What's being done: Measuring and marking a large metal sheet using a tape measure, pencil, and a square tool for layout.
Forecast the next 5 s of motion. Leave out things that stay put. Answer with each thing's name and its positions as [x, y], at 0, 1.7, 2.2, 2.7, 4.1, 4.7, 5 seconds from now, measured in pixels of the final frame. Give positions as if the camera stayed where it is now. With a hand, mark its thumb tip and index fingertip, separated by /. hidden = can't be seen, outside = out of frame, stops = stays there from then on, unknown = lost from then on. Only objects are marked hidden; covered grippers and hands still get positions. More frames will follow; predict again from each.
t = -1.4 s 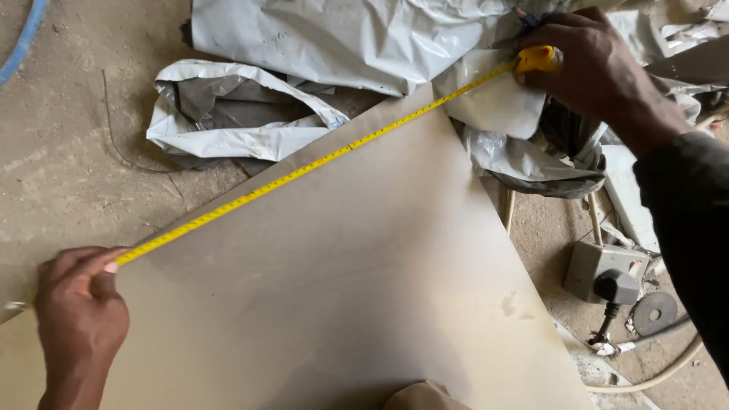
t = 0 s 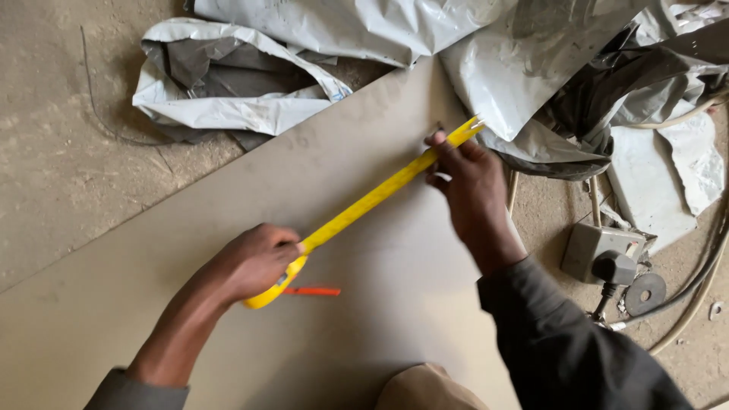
yellow tape measure: [342, 221] [234, 215] [136, 279] [180, 268] [259, 187] [267, 173] [270, 167]
left hand: [296, 252]/[303, 268] [89, 319]/[74, 316] outside outside [352, 132]/[360, 123] [353, 131]/[359, 114] [357, 128]/[361, 111]
right hand: [436, 134]/[429, 142] [448, 94]/[448, 71] unknown

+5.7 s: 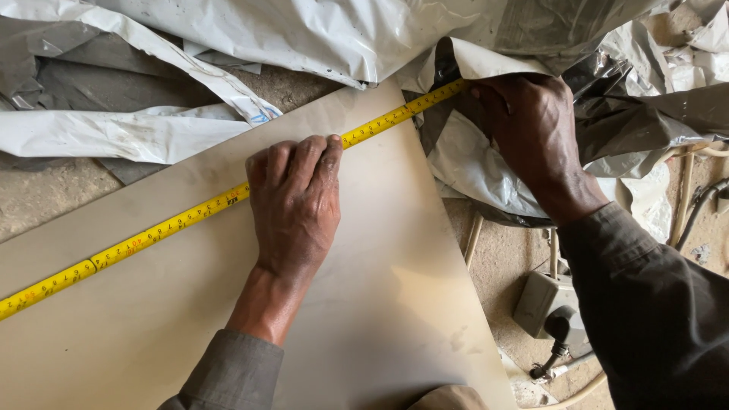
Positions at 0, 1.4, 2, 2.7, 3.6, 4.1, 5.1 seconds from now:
blue pencil: [443, 82] [420, 92] [426, 76] [423, 85] [420, 76] [402, 94] [402, 86]
right hand: [478, 87]/[476, 91] [423, 75]/[424, 83] [396, 94]/[405, 96] [392, 97]/[396, 95] [389, 83]/[399, 93] [407, 79]/[406, 74] [409, 118]/[403, 98]

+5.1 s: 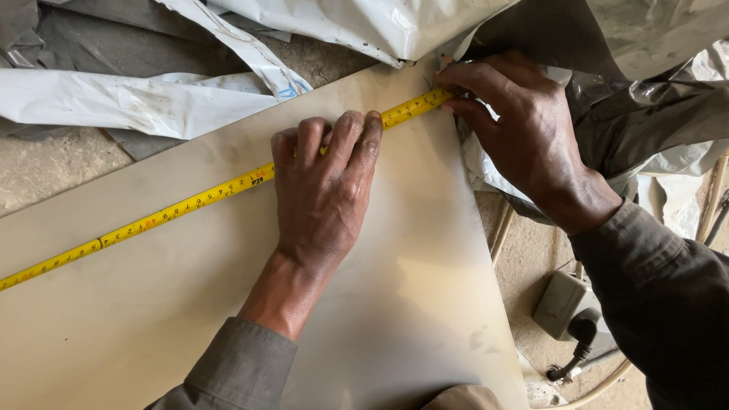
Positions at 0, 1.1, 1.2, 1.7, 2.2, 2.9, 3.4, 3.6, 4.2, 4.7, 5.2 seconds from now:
yellow tape measure: [248, 181] [227, 193] [226, 192] [222, 190] [221, 185] [217, 187] [212, 186] [215, 188] [208, 197] [162, 213] [164, 212]
blue pencil: [444, 64] [439, 69] [462, 92] [424, 81] [402, 85] [411, 75] [432, 104] [401, 79] [397, 91] [399, 91] [415, 87]
left hand: [359, 130]/[372, 115] [323, 149]/[338, 137] [323, 150]/[338, 137] [320, 147]/[335, 131] [323, 149]/[333, 129] [317, 147]/[329, 127] [314, 146]/[327, 129] [315, 148]/[329, 129] [306, 154]/[321, 139] [261, 170]/[276, 157] [255, 170]/[278, 153]
right hand: [448, 101]/[445, 78] [454, 101]/[436, 76] [439, 100]/[426, 78] [393, 90]/[393, 97] [380, 103]/[384, 97] [386, 83]/[391, 95] [405, 99]/[395, 89] [408, 109]/[396, 93] [398, 116]/[387, 98] [399, 120]/[387, 102] [409, 107]/[403, 101]

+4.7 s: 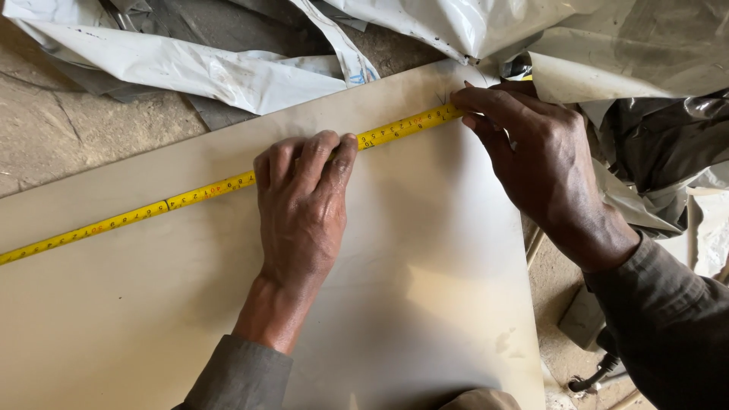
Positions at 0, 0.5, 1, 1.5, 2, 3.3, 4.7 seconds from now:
yellow tape measure: [239, 182] [241, 181] [240, 181] [239, 182] [243, 182] [225, 183] [227, 182]
blue pencil: [470, 87] [486, 84] [499, 82] [497, 83] [499, 83] [410, 98] [409, 104]
left hand: [334, 150]/[351, 139] [327, 150]/[354, 135] [335, 146]/[356, 135] [327, 149]/[356, 136] [327, 153]/[349, 144] [311, 158]/[335, 146] [310, 163]/[334, 147]
right hand: [466, 114]/[457, 96] [476, 103]/[473, 96] [503, 96]/[485, 96] [505, 98]/[484, 98] [502, 99]/[486, 96] [392, 112]/[387, 109] [396, 108]/[390, 105]

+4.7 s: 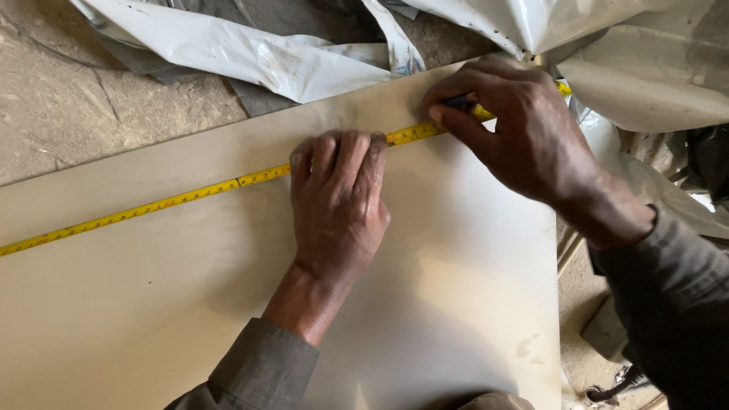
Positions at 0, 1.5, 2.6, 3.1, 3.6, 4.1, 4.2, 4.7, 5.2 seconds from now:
yellow tape measure: [264, 175] [282, 174] [153, 209] [149, 211] [147, 209] [149, 212] [146, 208] [145, 211] [129, 207]
blue pencil: [457, 102] [480, 100] [463, 117] [374, 120] [357, 122] [365, 138] stops
left hand: [349, 159]/[375, 144] [247, 177]/[269, 174] [263, 174]/[288, 169] [249, 180]/[283, 170] [248, 182]/[280, 166] [249, 181]/[276, 169] [245, 183]/[276, 168] [242, 182]/[274, 166] [244, 183]/[268, 165]
right hand: [442, 105]/[435, 102] [480, 121]/[453, 116] [428, 123]/[421, 116] [344, 127]/[354, 137] [330, 131]/[340, 137] [335, 142]/[334, 131] [338, 143]/[343, 139] [341, 132]/[343, 127] [338, 141]/[343, 142]

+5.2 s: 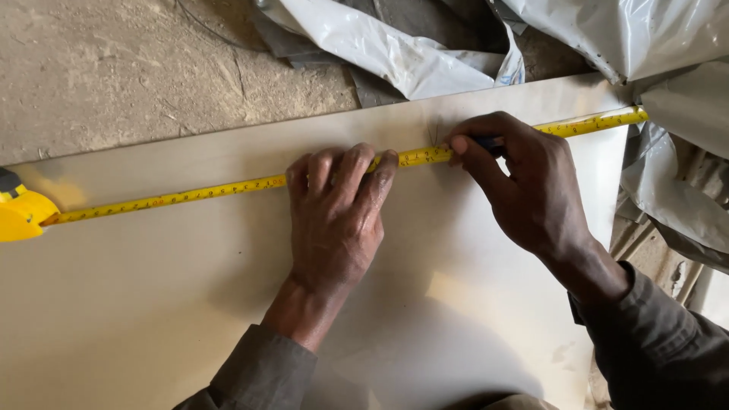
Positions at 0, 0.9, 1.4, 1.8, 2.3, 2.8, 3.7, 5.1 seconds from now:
yellow tape measure: [262, 183] [264, 181] [258, 181] [255, 187] [266, 189] [279, 197] [275, 192] [262, 189]
blue pencil: [487, 143] [464, 105] [520, 241] [521, 243] [532, 246] [562, 221] [572, 149] [523, 162]
left hand: [363, 174]/[389, 159] [363, 174]/[389, 158] [370, 165]/[391, 152] [383, 173]/[398, 153] [393, 177]/[408, 161] [395, 175]/[416, 164] [398, 173]/[412, 161] [381, 176]/[403, 161]
right hand: [459, 145]/[456, 146] [481, 130]/[464, 114] [496, 259]/[492, 247] [495, 264]/[491, 242] [509, 275]/[504, 253] [550, 241]/[536, 219] [564, 140]/[539, 139] [517, 176]/[487, 163]

